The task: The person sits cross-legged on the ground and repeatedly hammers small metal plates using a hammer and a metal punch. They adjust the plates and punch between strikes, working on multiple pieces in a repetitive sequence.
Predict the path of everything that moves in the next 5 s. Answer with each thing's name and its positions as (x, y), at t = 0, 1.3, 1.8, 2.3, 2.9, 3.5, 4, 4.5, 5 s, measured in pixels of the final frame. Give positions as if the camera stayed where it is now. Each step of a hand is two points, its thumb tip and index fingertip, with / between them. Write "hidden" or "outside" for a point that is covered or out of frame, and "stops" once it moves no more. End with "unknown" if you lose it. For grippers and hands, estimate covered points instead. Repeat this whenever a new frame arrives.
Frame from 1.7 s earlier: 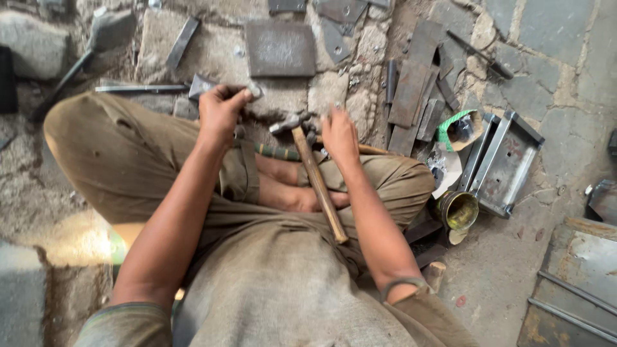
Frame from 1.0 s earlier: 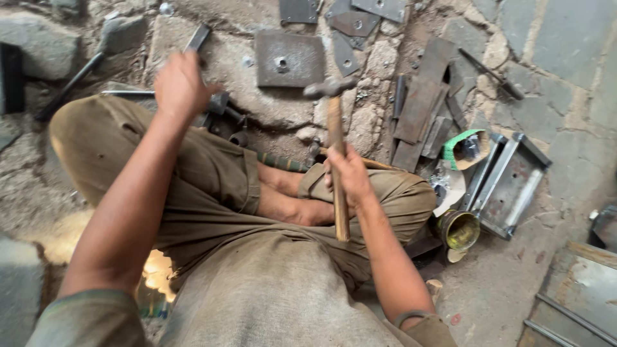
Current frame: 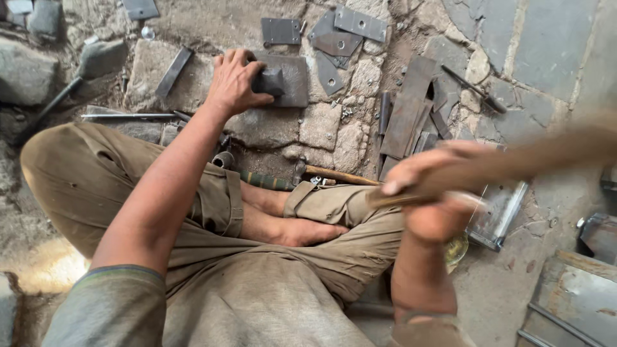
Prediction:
ball-peen hammer with wooden handle: (511, 164) (526, 163) (431, 89) (319, 156) (309, 207) (302, 209) (295, 206) (295, 204) (297, 134)
square steel punch block: (269, 80) (267, 73) (261, 73) (246, 87) (233, 121) stops
small square metal piece: (267, 82) (267, 82) (267, 82) (267, 82) outside hidden hidden hidden hidden
left hand: (271, 102)/(261, 66) (264, 97)/(256, 63) (266, 98)/(253, 61) (248, 109)/(239, 75) (91, 0)/outside (245, 74)/(243, 79) (240, 90)/(236, 75) (232, 89)/(230, 76) (244, 89)/(234, 87)
right hand: (452, 199)/(447, 161) (502, 190)/(472, 151) (404, 133)/(386, 125) (323, 170)/(317, 184) (289, 116)/(301, 77) (286, 200)/(287, 190) (293, 190)/(287, 190) (290, 190)/(285, 189) (294, 151)/(312, 117)

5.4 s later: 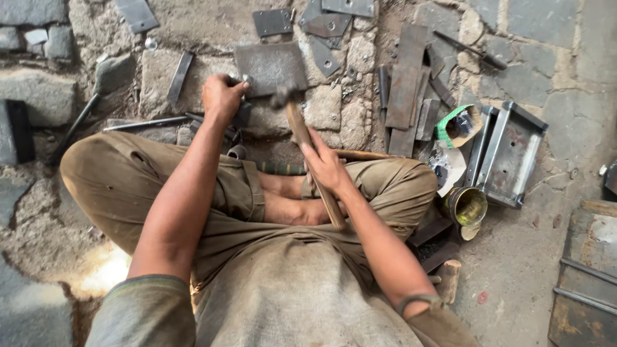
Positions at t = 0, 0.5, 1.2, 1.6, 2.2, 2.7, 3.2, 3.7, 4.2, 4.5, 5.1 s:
ball-peen hammer with wooden handle: (310, 154) (319, 177) (306, 93) (309, 89) (323, 144) (316, 165) (316, 162) (341, 135) (319, 107) (448, 56) (368, 79)
square steel punch block: (242, 114) (242, 114) (242, 113) (243, 111) (243, 119) (243, 119) (234, 111) (268, 80) (271, 74) (260, 64) (267, 69)
small square metal piece: (246, 81) (263, 68) (269, 69) (269, 69) (269, 69) (264, 81) (269, 74) stops
left hand: (247, 85)/(237, 86) (258, 70)/(243, 64) (229, 120)/(233, 107) (229, 115)/(234, 106) (256, 73)/(257, 56) (258, 94)/(254, 73) (228, 130)/(225, 94) (270, 103)/(252, 71) (276, 97)/(258, 67) (268, 85)/(246, 59) (269, 90)/(255, 61)
right hand: (305, 146)/(307, 126) (309, 164)/(304, 168) (311, 109)/(319, 120) (310, 105)/(320, 112) (319, 134)/(318, 150) (316, 152)/(306, 170) (314, 146)/(304, 161) (336, 138)/(335, 144) (325, 118)/(329, 113) (432, 114)/(399, 114) (365, 124)/(352, 124)

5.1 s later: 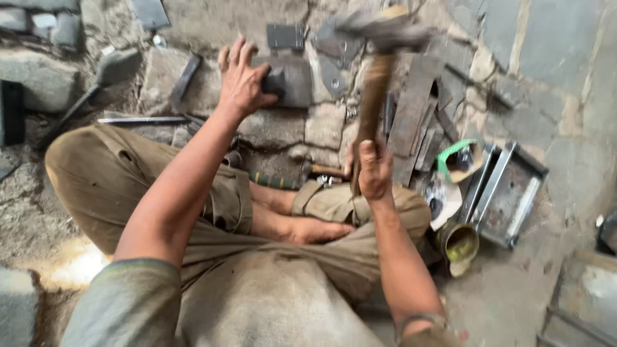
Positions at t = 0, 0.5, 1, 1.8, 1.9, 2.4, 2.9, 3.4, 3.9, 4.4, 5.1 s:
ball-peen hammer with wooden handle: (371, 106) (331, 167) (311, 205) (311, 205) (311, 205) (311, 205) (308, 198) (351, 282) outside outside (362, 263)
square steel punch block: (274, 82) (266, 111) (244, 145) stops
long rectangular steel plate with hole: (149, 11) (149, 11) (149, 11) (149, 11) (149, 11) (202, 7) (275, 91) stops
left hand: (274, 101)/(265, 71) (260, 130)/(259, 101) (170, 17)/(141, 9) (160, 16)/outside (162, 19)/(106, 1) (186, 30)/(174, 16) (210, 135)/(203, 117) (131, 227)/(130, 222) (140, 227)/(141, 221) (127, 213)/(121, 207) (204, 78)/(178, 67)
right hand: (364, 150)/(351, 147) (336, 171)/(328, 186) (263, 104)/(278, 69) (338, 155)/(352, 138) (351, 176)/(365, 162) (398, 203)/(409, 197) (288, 183)/(299, 168) (332, 227)/(331, 211) (395, 300)/(405, 264) outside/(454, 319) (351, 240)/(351, 218)

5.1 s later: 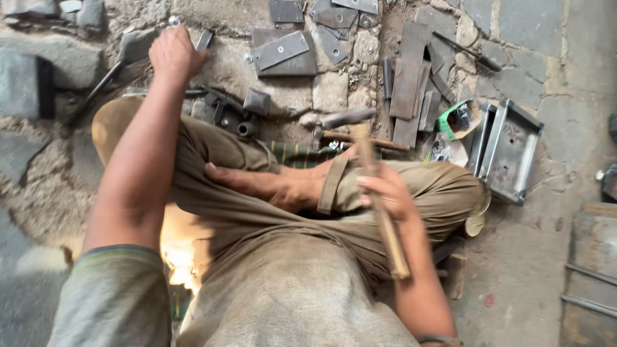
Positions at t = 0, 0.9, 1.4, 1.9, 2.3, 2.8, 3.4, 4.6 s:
ball-peen hammer with wooden handle: (378, 193) (332, 166) (332, 166) (332, 166) (323, 172) (328, 167) (371, 115) (388, 100)
flat steel chisel: (203, 41) (184, 19) (190, 30) (294, 37) (295, 48) (298, 50) (301, 59) (293, 46)
left hand: (207, 51)/(182, 41) (190, 33)/(191, 20) (207, 41)/(194, 24) (294, 49)/(294, 44) (291, 59)/(294, 49) (292, 62)/(296, 52) (294, 68)/(299, 60) (289, 58)/(289, 50)
right hand: (364, 180)/(360, 163) (273, 87)/(301, 71) (297, 85)/(285, 62) (318, 182)/(332, 167) (310, 191)/(312, 186) (314, 187)/(310, 179) (356, 155)/(359, 139) (381, 134)/(369, 133)

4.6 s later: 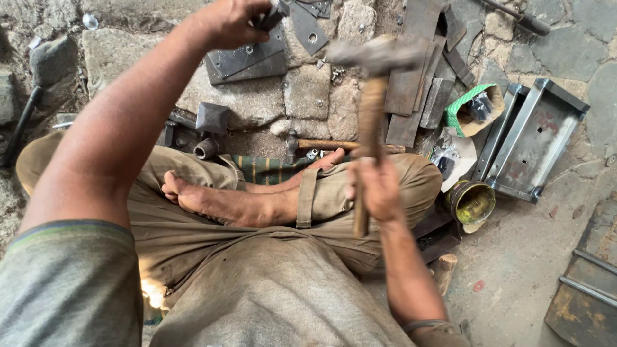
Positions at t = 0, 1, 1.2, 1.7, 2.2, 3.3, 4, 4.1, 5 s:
ball-peen hammer with wooden handle: (370, 135) (362, 134) (380, 110) (322, 88) (356, 162) (346, 169) (345, 159) (358, 149) (362, 147)
flat steel chisel: (271, 18) (250, 11) (246, 9) (253, 27) (283, 7) (246, 11) (276, 25) (279, 28) (267, 13)
left hand: (268, 36)/(268, 23) (255, 24)/(247, 5) (254, 23)/(248, 8) (256, 33)/(255, 16) (288, 24)/(285, 12) (255, 22)/(251, 13) (270, 41)/(273, 28) (273, 44)/(279, 31) (266, 33)/(268, 16)
right hand: (367, 158)/(355, 150) (366, 146)/(351, 150) (376, 145)/(358, 143) (314, 93)/(320, 98) (356, 164)/(343, 170) (339, 169)/(330, 176) (342, 167)/(332, 173) (356, 164)/(344, 167) (360, 160)/(347, 164)

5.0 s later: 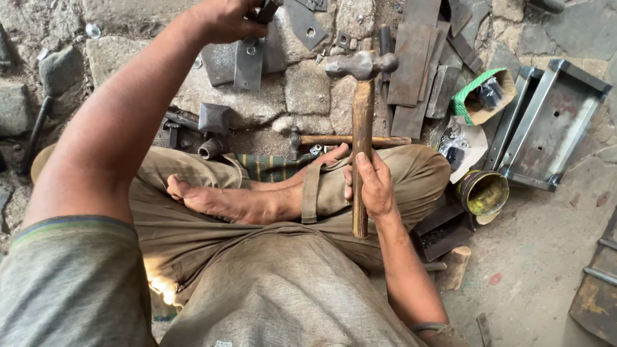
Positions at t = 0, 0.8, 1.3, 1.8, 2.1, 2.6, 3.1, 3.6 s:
ball-peen hammer with wooden handle: (362, 143) (348, 95) (373, 114) (326, 84) (362, 120) (345, 161) (345, 158) (341, 151)
flat steel chisel: (265, 13) (242, 17) (248, 7) (255, 24) (203, 3) (248, 6) (244, 11) (250, 13)
left hand: (264, 33)/(266, 16) (251, 28)/(245, 6) (253, 20)/(248, 2) (256, 32)/(253, 16) (217, 1)/outside (256, 5)/outside (245, 30)/(246, 11) (249, 30)/(249, 12)
right hand: (363, 156)/(351, 160) (349, 123)/(342, 128) (374, 146)/(358, 148) (316, 96)/(317, 86) (367, 146)/(352, 153) (343, 166)/(335, 175) (344, 164)/(336, 173) (340, 161)/(331, 168)

